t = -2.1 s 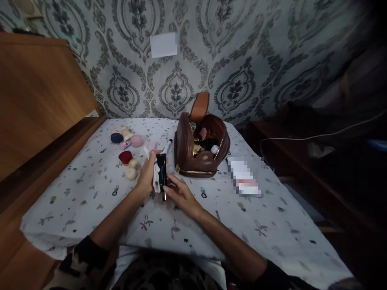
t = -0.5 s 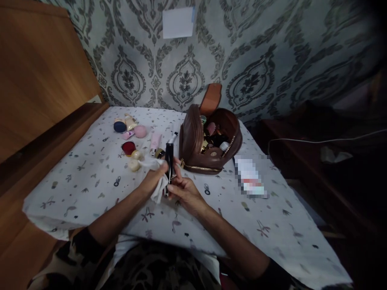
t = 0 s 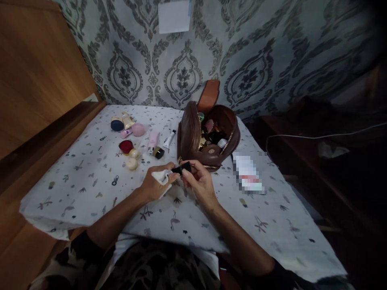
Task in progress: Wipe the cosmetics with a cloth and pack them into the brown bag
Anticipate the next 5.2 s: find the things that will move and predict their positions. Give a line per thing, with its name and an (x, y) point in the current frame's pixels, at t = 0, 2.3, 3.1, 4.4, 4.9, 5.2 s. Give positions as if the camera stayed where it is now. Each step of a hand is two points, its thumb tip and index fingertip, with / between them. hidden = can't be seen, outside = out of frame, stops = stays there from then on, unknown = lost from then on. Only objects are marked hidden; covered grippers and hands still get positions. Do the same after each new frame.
white cloth: (162, 178) (168, 170) (151, 148) (154, 157) (180, 155) (167, 146)
black cosmetic tube: (182, 168) (205, 110) hidden hidden hidden hidden
pink tube with silver cap: (152, 141) (152, 141) (155, 134) (163, 175) (177, 172) (171, 174)
left hand: (179, 171)/(172, 179) (183, 166)/(179, 174) (160, 137)/(157, 129) (160, 135)/(161, 143) (184, 162)/(183, 141) (170, 147)/(170, 144)
right hand: (182, 169)/(181, 165) (215, 110)/(204, 108) (200, 161)/(189, 161) (165, 182)/(157, 167) (179, 169)/(171, 164) (174, 176)/(163, 168)

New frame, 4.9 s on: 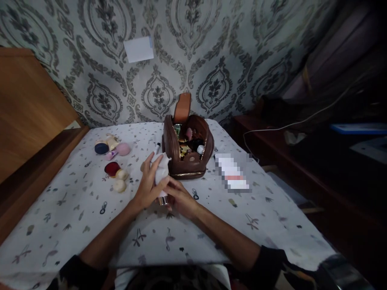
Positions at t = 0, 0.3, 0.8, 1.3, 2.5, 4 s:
white cloth: (162, 169) (149, 162) (139, 168) (133, 160) (147, 166) (128, 160)
pink tube with silver cap: (162, 187) (156, 190) (153, 181) (147, 186) (156, 173) (156, 175)
left hand: (167, 175)/(163, 155) (152, 164)/(152, 160) (138, 157)/(153, 158) (131, 155)/(145, 162) (161, 171)/(158, 172) (126, 152)/(142, 160)
right hand: (161, 184)/(155, 179) (157, 192)/(148, 185) (160, 186)/(156, 185) (149, 200)/(151, 189) (155, 193)/(151, 192) (164, 181)/(167, 183)

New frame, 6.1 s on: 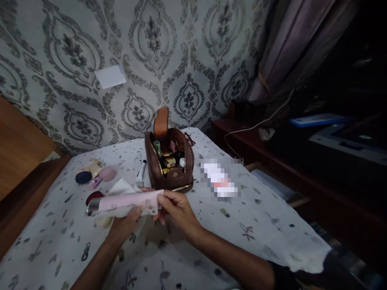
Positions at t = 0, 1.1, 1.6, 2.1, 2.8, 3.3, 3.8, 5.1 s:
white cloth: (123, 193) (164, 139) (161, 137) (160, 136) (116, 162) (113, 184) (148, 212) (136, 175)
pink tube with silver cap: (126, 203) (185, 128) (167, 132) (164, 135) (160, 138) stops
left hand: (142, 204)/(143, 204) (157, 144)/(158, 144) (158, 144)/(155, 145) (159, 142)/(156, 144) (129, 158)/(130, 163) (121, 191)/(118, 181) (151, 213)/(156, 194) (141, 175)/(138, 174)
right hand: (157, 194)/(156, 208) (194, 117)/(195, 127) (172, 123)/(171, 127) (158, 135)/(157, 136) (166, 136)/(157, 137) (167, 163)/(158, 163) (148, 204)/(151, 210) (154, 239)/(146, 238)

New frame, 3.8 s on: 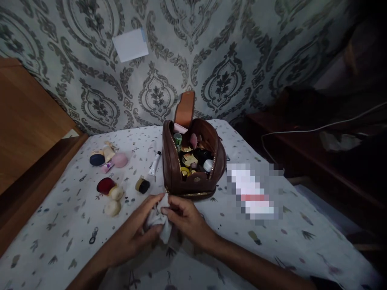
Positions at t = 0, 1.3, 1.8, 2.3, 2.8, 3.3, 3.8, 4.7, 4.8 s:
white cloth: (159, 219) (148, 166) (141, 161) (146, 201) (141, 204) (118, 194) (122, 173) (103, 189) (100, 191)
slim white tube with black cap: (155, 164) hidden (147, 155) (155, 203) (154, 207) (140, 206) (136, 171) stops
left hand: (161, 221)/(170, 199) (154, 168)/(150, 166) (149, 161)/(144, 159) (157, 199)/(153, 188) (151, 203)/(151, 190) (126, 185)/(125, 183) (124, 163)/(122, 163) (106, 160)/(97, 151) (106, 161)/(97, 151)
right hand: (160, 210)/(162, 216) (161, 243)/(153, 239) (166, 236)/(154, 233) (159, 214)/(151, 212) (151, 229)/(154, 235) (148, 235)/(149, 235) (148, 236)/(149, 237) (131, 238)/(139, 241) (126, 239)/(135, 240)

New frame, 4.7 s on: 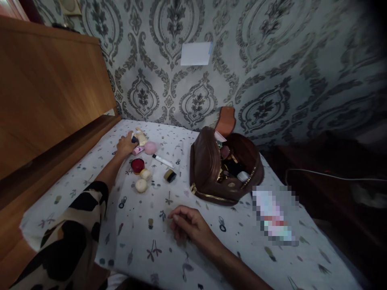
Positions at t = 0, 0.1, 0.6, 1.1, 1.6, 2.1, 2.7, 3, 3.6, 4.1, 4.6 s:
white cloth: (144, 166) (142, 167) (132, 172) (163, 193) (178, 200) (180, 196) (184, 202) (177, 190) (211, 159) (217, 144) (220, 135)
cream jar with blue lid: (134, 140) (134, 139) (145, 161) (182, 197) (177, 220) (183, 213) (193, 208) (185, 202) (251, 214) (262, 142) (230, 141)
left hand: (138, 143)/(132, 133) (138, 144)/(132, 133) (143, 163)/(152, 152) (169, 174)/(170, 174) (176, 194)/(184, 194) (182, 191)/(189, 193) (188, 208)/(192, 193) (177, 194)/(179, 183) (218, 154)/(209, 161) (227, 138)/(223, 133) (218, 134)/(217, 135)
right hand: (171, 213)/(169, 220) (168, 212)/(166, 217) (182, 202)/(173, 193) (188, 204)/(183, 187) (194, 229)/(173, 202) (184, 230)/(179, 199) (206, 213)/(186, 197) (198, 210)/(183, 197) (260, 242)/(255, 196) (258, 149)/(266, 133) (231, 149)/(233, 137)

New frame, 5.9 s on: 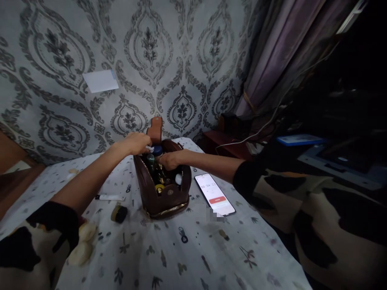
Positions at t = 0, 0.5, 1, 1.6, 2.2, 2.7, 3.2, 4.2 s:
white cloth: (149, 149) (136, 143) (78, 195) (28, 209) (89, 190) (96, 235) (95, 250) hidden
round pink jar: (90, 190) (90, 190) (90, 190) (90, 190) (89, 194) (114, 221) (114, 250) (112, 247)
left hand: (149, 150)/(150, 148) (141, 140)/(140, 138) (85, 191)/(87, 190) (32, 200)/(41, 196) (95, 193)/(95, 185) (112, 236)/(113, 207) (105, 219)/(111, 232) unknown

